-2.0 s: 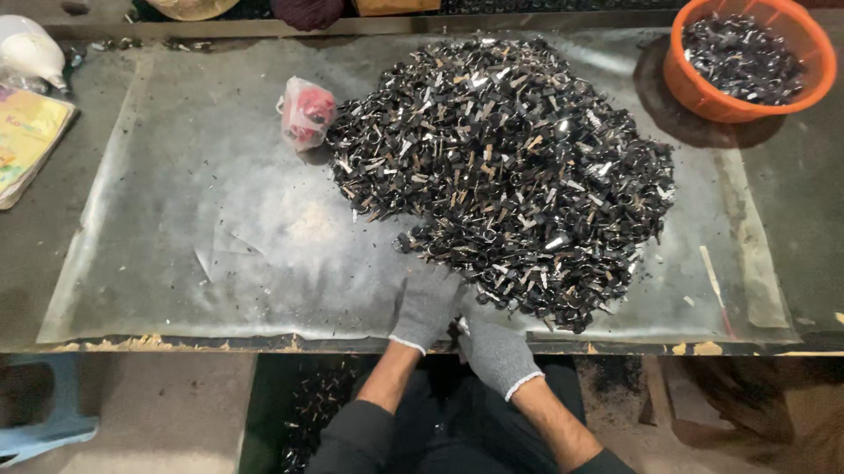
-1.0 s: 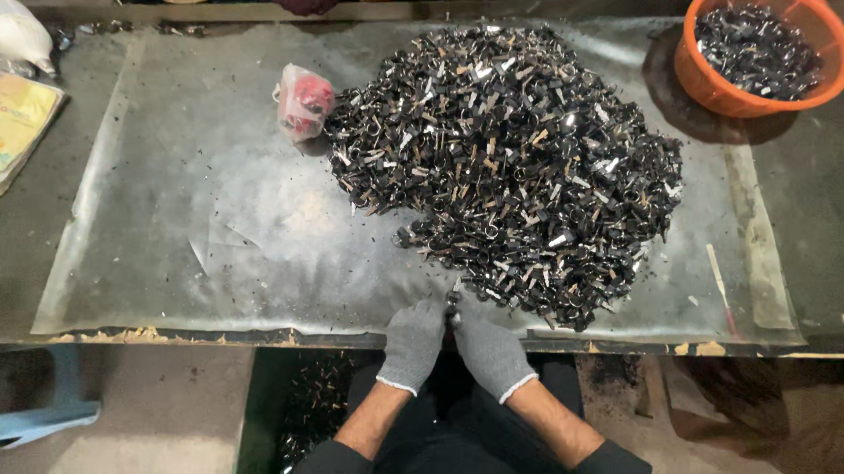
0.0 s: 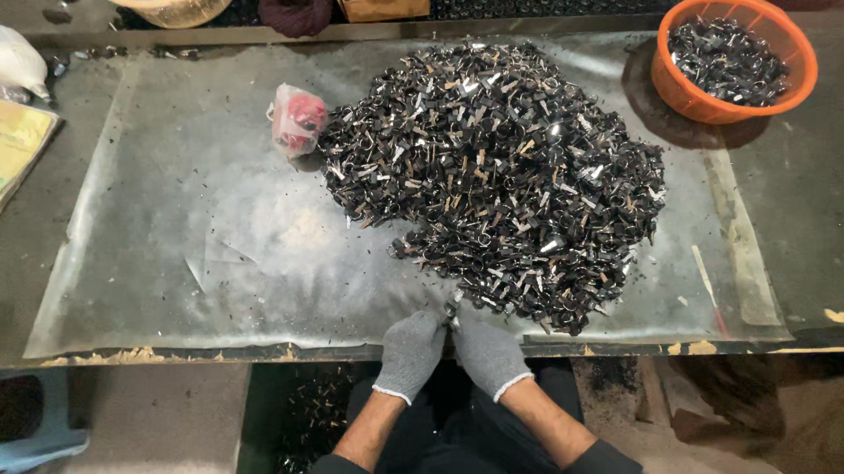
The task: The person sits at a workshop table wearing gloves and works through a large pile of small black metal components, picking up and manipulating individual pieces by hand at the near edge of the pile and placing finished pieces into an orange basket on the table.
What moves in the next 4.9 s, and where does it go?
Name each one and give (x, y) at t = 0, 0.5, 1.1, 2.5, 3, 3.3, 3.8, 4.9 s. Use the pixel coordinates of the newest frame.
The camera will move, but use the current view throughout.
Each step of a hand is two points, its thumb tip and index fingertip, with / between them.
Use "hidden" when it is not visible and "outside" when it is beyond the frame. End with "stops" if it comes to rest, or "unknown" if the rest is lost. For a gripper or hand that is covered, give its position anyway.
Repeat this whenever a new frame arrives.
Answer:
small silver metal hand tool: (455, 323) (450, 352) (453, 321) (455, 324) (462, 322) (462, 323) (465, 326) (456, 330)
left hand: (443, 331)/(439, 325) (454, 326)/(460, 309) (437, 324)/(436, 316) (441, 328)/(447, 319) stops
right hand: (460, 332)/(464, 317) (455, 363)/(460, 350) (455, 334)/(460, 288) (462, 330)/(461, 309) (464, 338)/(465, 295) (461, 337)/(468, 305) (461, 330)/(466, 292) (467, 341)/(472, 328)

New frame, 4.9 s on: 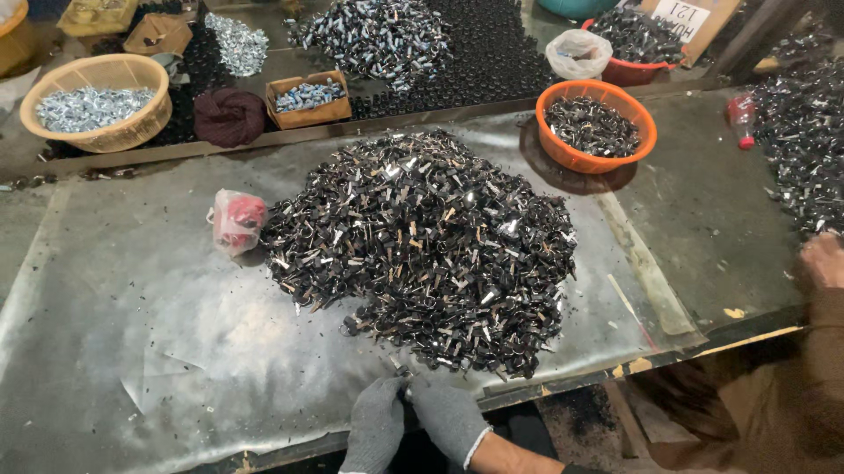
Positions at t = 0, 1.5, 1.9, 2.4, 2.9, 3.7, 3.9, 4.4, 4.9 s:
small silver metal hand tool: (407, 392) (435, 386) (435, 385) (439, 387) (440, 388) (424, 395) (426, 390) (412, 400) (425, 407)
left hand: (390, 400)/(401, 381) (406, 400)/(405, 379) (408, 395)/(406, 373) (410, 387)/(414, 363) (413, 391)/(412, 377) (405, 398)/(400, 392) (398, 398)/(394, 385) (395, 404)/(401, 386) (392, 400)/(380, 378)
right hand: (420, 401)/(423, 387) (428, 395)/(431, 382) (428, 396)/(435, 385) (432, 404)/(425, 358) (433, 402)/(429, 377) (427, 404)/(420, 355) (427, 401)/(415, 354) (418, 411)/(429, 403) (424, 420)/(428, 396)

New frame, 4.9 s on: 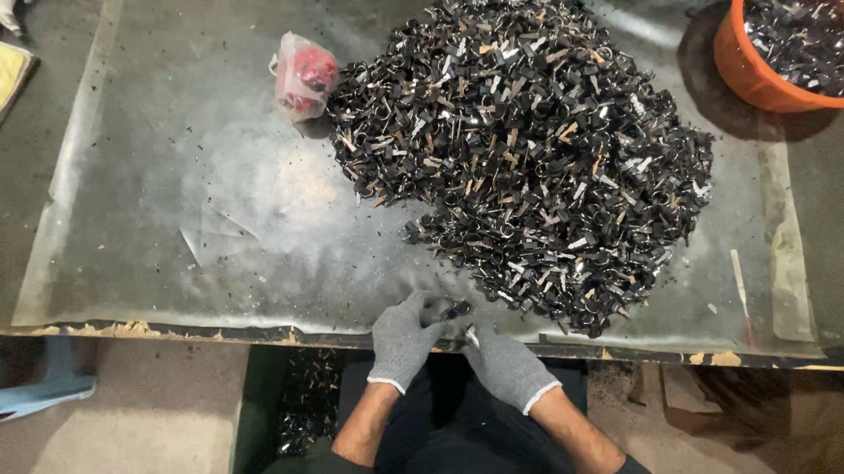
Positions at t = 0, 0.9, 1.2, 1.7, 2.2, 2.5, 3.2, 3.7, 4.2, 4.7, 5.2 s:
small silver metal hand tool: (472, 337) (469, 321) (468, 315) (473, 324) (478, 333) (478, 335) (473, 325) (469, 313) (467, 311) (479, 319) (468, 313)
left hand: (443, 325)/(434, 300) (452, 330)/(446, 328) (453, 328)/(447, 328) (476, 289)/(483, 273) (477, 309)/(492, 290) (480, 308)/(481, 289) (457, 317)/(443, 292) (454, 318)/(454, 313) (453, 317)/(455, 311) (441, 327)/(451, 310) (453, 320)/(453, 314)
right hand: (468, 350)/(477, 326) (469, 333)/(475, 324) (474, 324)/(481, 307) (477, 335)/(480, 305) (483, 346)/(488, 309) (483, 346)/(491, 302) (473, 332)/(479, 316) (475, 326)/(479, 301) (480, 326)/(480, 289) (480, 329)/(476, 301) (474, 323)/(480, 307)

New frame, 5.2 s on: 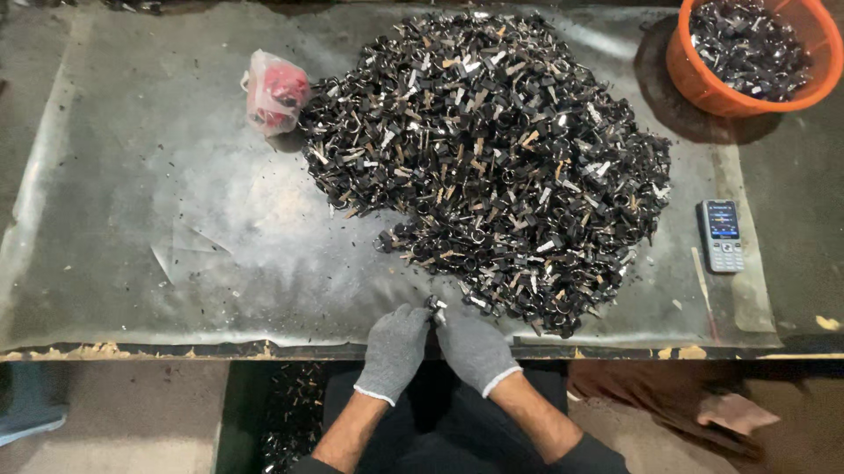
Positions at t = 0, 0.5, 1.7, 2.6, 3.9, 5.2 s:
left hand: (424, 323)/(425, 317) (418, 327)/(425, 307) (423, 325)/(419, 326) (423, 316)/(422, 308) (425, 327)/(424, 327) (420, 326)/(409, 299)

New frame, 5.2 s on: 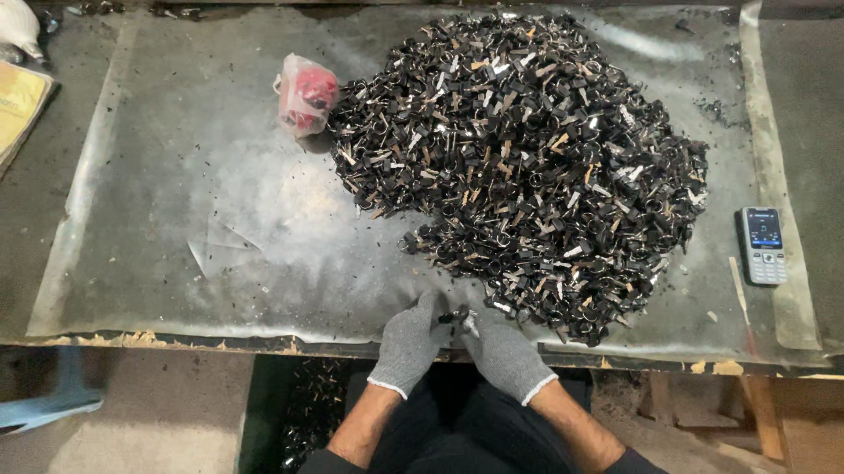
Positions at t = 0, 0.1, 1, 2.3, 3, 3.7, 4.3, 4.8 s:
small silver metal hand tool: (470, 324) (471, 321) (459, 318) (457, 318) (464, 305) (460, 316) (459, 328) (456, 318)
left hand: (444, 327)/(433, 300) (444, 330)/(447, 316) (442, 332)/(445, 321) (434, 326)/(440, 313) (436, 326)/(429, 297) (438, 324)/(436, 328) stops
right hand: (470, 337)/(475, 308) (466, 337)/(471, 302) (465, 332)/(469, 291) (461, 326)/(470, 285) (455, 320)/(464, 296) (458, 332)/(462, 303) (465, 340)/(466, 318) (458, 327)/(461, 300)

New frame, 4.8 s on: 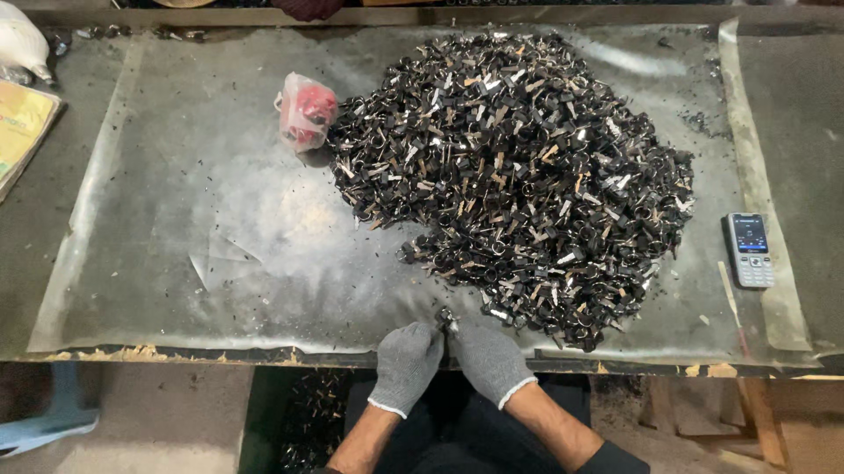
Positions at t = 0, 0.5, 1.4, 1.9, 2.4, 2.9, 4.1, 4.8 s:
small silver metal hand tool: (454, 325) (496, 327) (497, 339) (477, 347) (467, 316) (463, 327) (467, 321) (453, 333)
small black metal clip: hidden hidden (481, 321) (458, 331) (459, 319) (461, 307) (455, 305) (453, 304)
left hand: (440, 334)/(432, 339) (455, 351)/(452, 333) (466, 323)/(470, 299) (445, 340)/(445, 327) (449, 343)/(457, 332) (444, 329)/(441, 321) (437, 333)/(442, 323) (435, 332)/(444, 310)
right hand: (456, 334)/(459, 307) (482, 333)/(489, 325) (485, 346)/(493, 316) (466, 362)/(466, 324) (479, 335)/(472, 304) (460, 340)/(465, 315) (466, 336)/(469, 292) (465, 344)/(470, 301)

